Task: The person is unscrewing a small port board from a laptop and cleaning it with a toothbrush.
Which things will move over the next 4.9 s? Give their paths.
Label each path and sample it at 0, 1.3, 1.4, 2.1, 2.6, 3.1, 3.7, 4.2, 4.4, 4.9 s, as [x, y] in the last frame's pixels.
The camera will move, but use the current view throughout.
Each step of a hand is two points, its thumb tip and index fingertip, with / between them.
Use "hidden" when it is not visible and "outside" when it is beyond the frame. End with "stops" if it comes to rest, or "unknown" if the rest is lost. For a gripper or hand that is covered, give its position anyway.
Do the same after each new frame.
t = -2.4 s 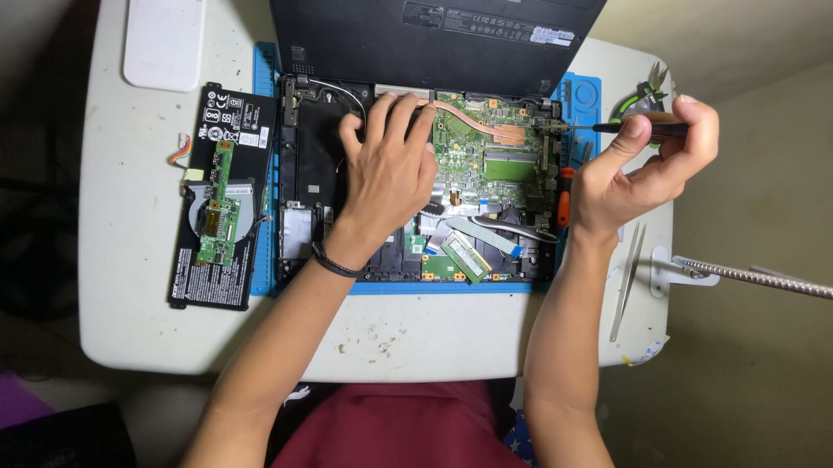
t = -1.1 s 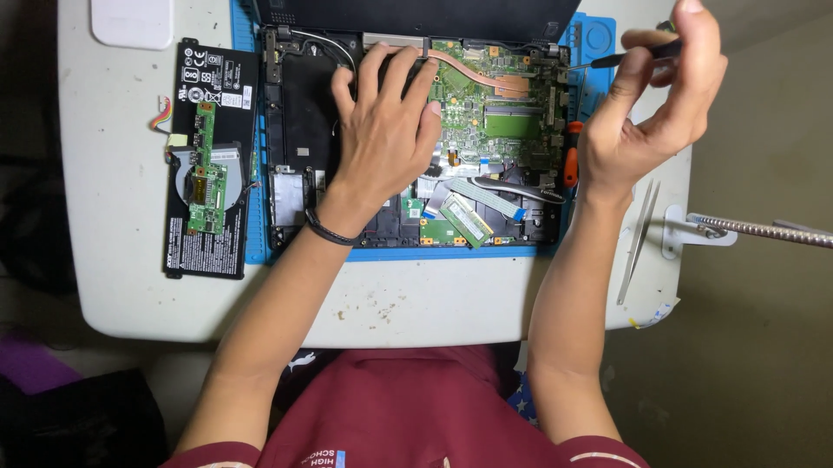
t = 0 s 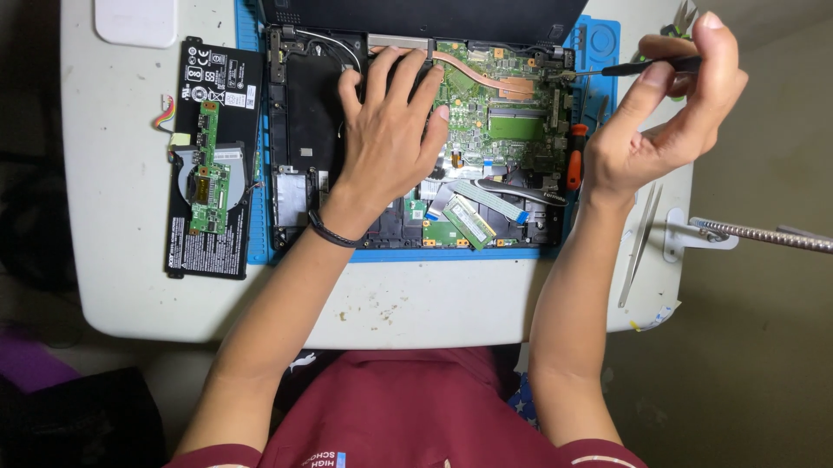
black precision screwdriver: [630, 69] [634, 63] [628, 69] [619, 70] [620, 72] [642, 87] [627, 86] [610, 83] [612, 80] [628, 86]
right hand: [667, 67]/[705, 25] [677, 48]/[710, 18] [669, 42]/[688, 39] [653, 47]/[671, 42] [657, 50]/[666, 49] [688, 64]/[730, 47] [665, 64]/[696, 46] [632, 87]/[655, 42] [633, 58]/[673, 37] [669, 71]/[682, 43]

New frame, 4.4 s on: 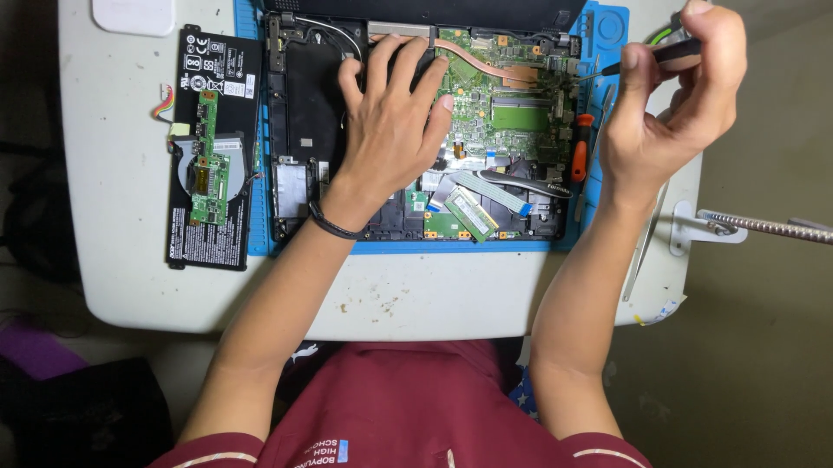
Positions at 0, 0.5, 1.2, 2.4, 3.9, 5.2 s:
black precision screwdriver: [621, 66] [638, 72] [617, 81] [616, 77] [619, 89] [590, 72]
left hand: [445, 99]/[442, 67] [444, 99]/[444, 66] [444, 99]/[443, 64] [444, 97]/[444, 66] [423, 86]/[416, 44] [433, 162]/[436, 122]
right hand: [644, 43]/[686, 20] [682, 55]/[696, 26] [647, 64]/[654, 40] [646, 58]/[672, 32] [675, 65]/[718, 53] [659, 30]/[690, 25]

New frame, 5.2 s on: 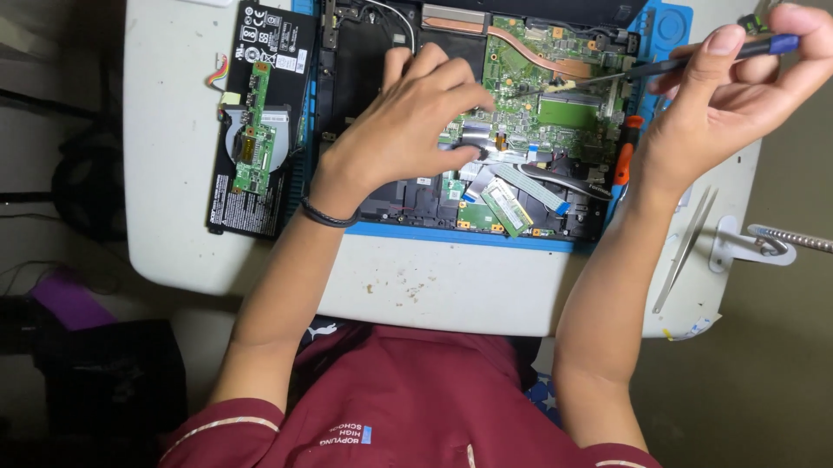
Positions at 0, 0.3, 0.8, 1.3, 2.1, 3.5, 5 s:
black precision screwdriver: [653, 69] [615, 55] [556, 66] [546, 62] [621, 53] [639, 35] [659, 55]
left hand: [475, 152]/[483, 111] [485, 84]/[488, 52] [437, 47]/[447, 48] [454, 66]/[444, 42] [470, 81]/[467, 51] [426, 64]/[431, 26] [488, 106]/[492, 74]
right hand: [736, 28]/[771, 25] [690, 27]/[713, 49] [574, 73]/[579, 58] [571, 70]/[579, 58] [715, 49]/[698, 57] [657, 59]/[653, 40] [672, 75]/[664, 73]

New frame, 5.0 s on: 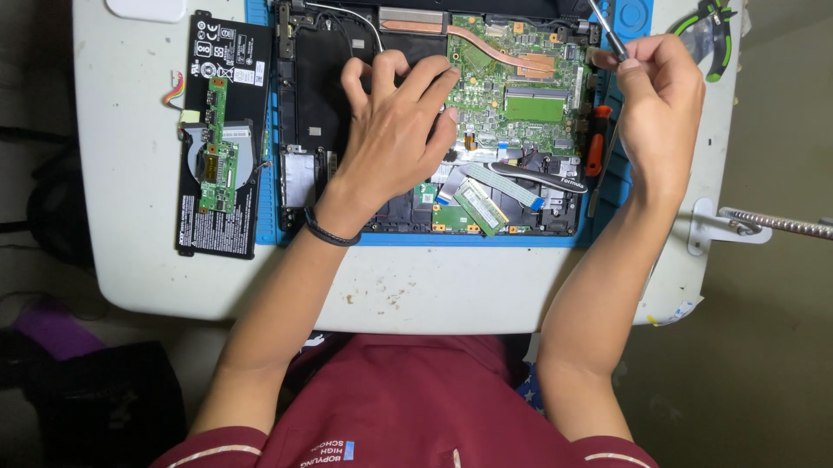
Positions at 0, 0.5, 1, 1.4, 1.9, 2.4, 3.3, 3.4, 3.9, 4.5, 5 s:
black precision screwdriver: [617, 45] [640, 45] [578, 64] [537, 84] [522, 46] [498, 76] [567, 59] [568, 59] [535, 51] stops
left hand: [449, 108]/[451, 76] [448, 108]/[455, 82] [418, 107]/[434, 94] [438, 87]/[444, 63] [390, 65]/[395, 49] [398, 78]/[368, 57] [356, 61]/[347, 40] [357, 57]/[334, 65] [362, 57]/[356, 71] [415, 67]/[422, 63] [371, 51]/[378, 59]
right hand: [631, 65]/[623, 63] [659, 66]/[650, 69] [594, 78]/[586, 72] [530, 90]/[527, 85] [524, 66]/[545, 43] [480, 88]/[484, 81] [584, 82]/[573, 71] [585, 81]/[577, 70] [519, 81]/[511, 79] [517, 85]/[504, 81] [520, 78]/[507, 78]

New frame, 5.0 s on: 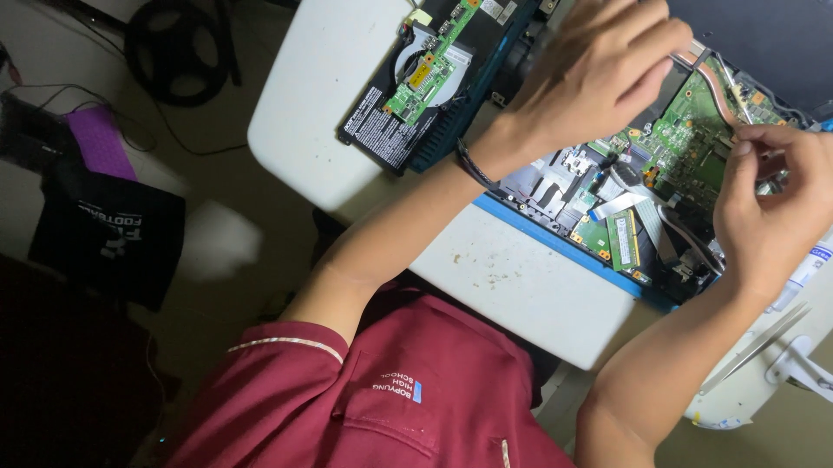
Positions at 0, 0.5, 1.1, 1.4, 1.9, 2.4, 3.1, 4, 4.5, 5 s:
black precision screwdriver: [750, 122] [780, 135] stops
narrow green port board: [428, 62] [428, 62] [450, 48] [450, 54] [594, 32] [727, 37] [726, 32] [730, 50] [761, 40] [800, 70]
black and white toothbrush: [672, 217] [672, 217] [672, 217] [672, 217] hidden hidden [736, 199] [831, 153] [790, 138] [792, 136]
left hand: [661, 48]/[668, 58] [631, 104]/[662, 69] [553, 128]/[566, 77] [591, 135]/[609, 64] [605, 127]/[633, 39] [692, 48]/[713, 47] [698, 16]/outside [695, 74]/[730, 36] [707, 76]/[751, 45] [724, 113]/[710, 128]
right hand: [753, 144]/[742, 137] [464, 86]/[497, 49] [425, 115]/[466, 53] [433, 128]/[472, 67] [552, 123]/[632, 81] [654, 135]/[744, 77] [717, 206]/[749, 192] outside/[823, 156] [801, 146]/[775, 152] [803, 148]/[775, 152]

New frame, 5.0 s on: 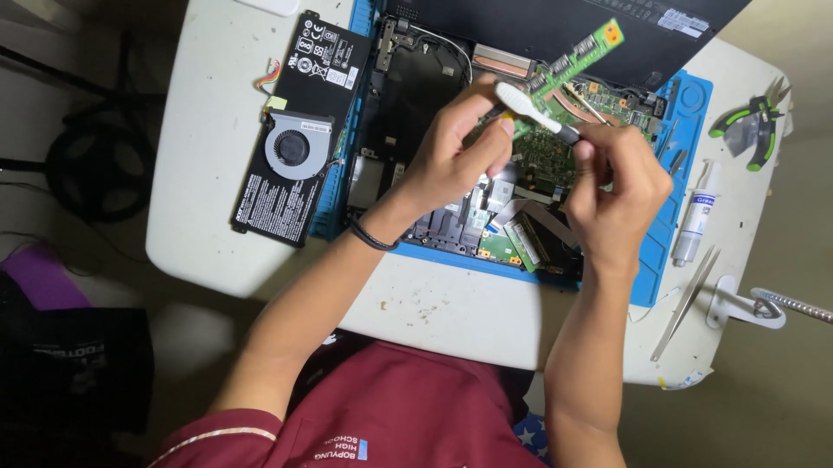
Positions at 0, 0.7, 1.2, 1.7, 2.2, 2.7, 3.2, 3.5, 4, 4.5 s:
narrow green port board: [547, 83] [546, 98] [535, 110] [524, 116] [530, 115] [528, 119] [534, 124] [527, 120] [532, 126] [526, 107]
black and white toothbrush: [570, 134] [653, 113] [617, 117] [615, 98] [634, 106] [626, 111] [611, 112] [608, 111] [609, 117] [606, 122]
left hand: [512, 130]/[509, 144] [517, 132]/[538, 93] [526, 144]/[541, 122] [526, 123]/[528, 130] [526, 135]/[543, 112] [530, 137]/[538, 130] [534, 145]/[543, 135] [527, 138]/[534, 133] [532, 143]/[539, 138] [523, 131]/[525, 132]
right hand: [591, 138]/[576, 145] [682, 124]/[663, 123] [649, 122]/[633, 128] [634, 100]/[627, 119] [660, 108]/[640, 123] [651, 110]/[628, 129] [631, 112]/[613, 127] [629, 111]/[611, 127] [623, 117]/[608, 132] [625, 123]/[611, 137]

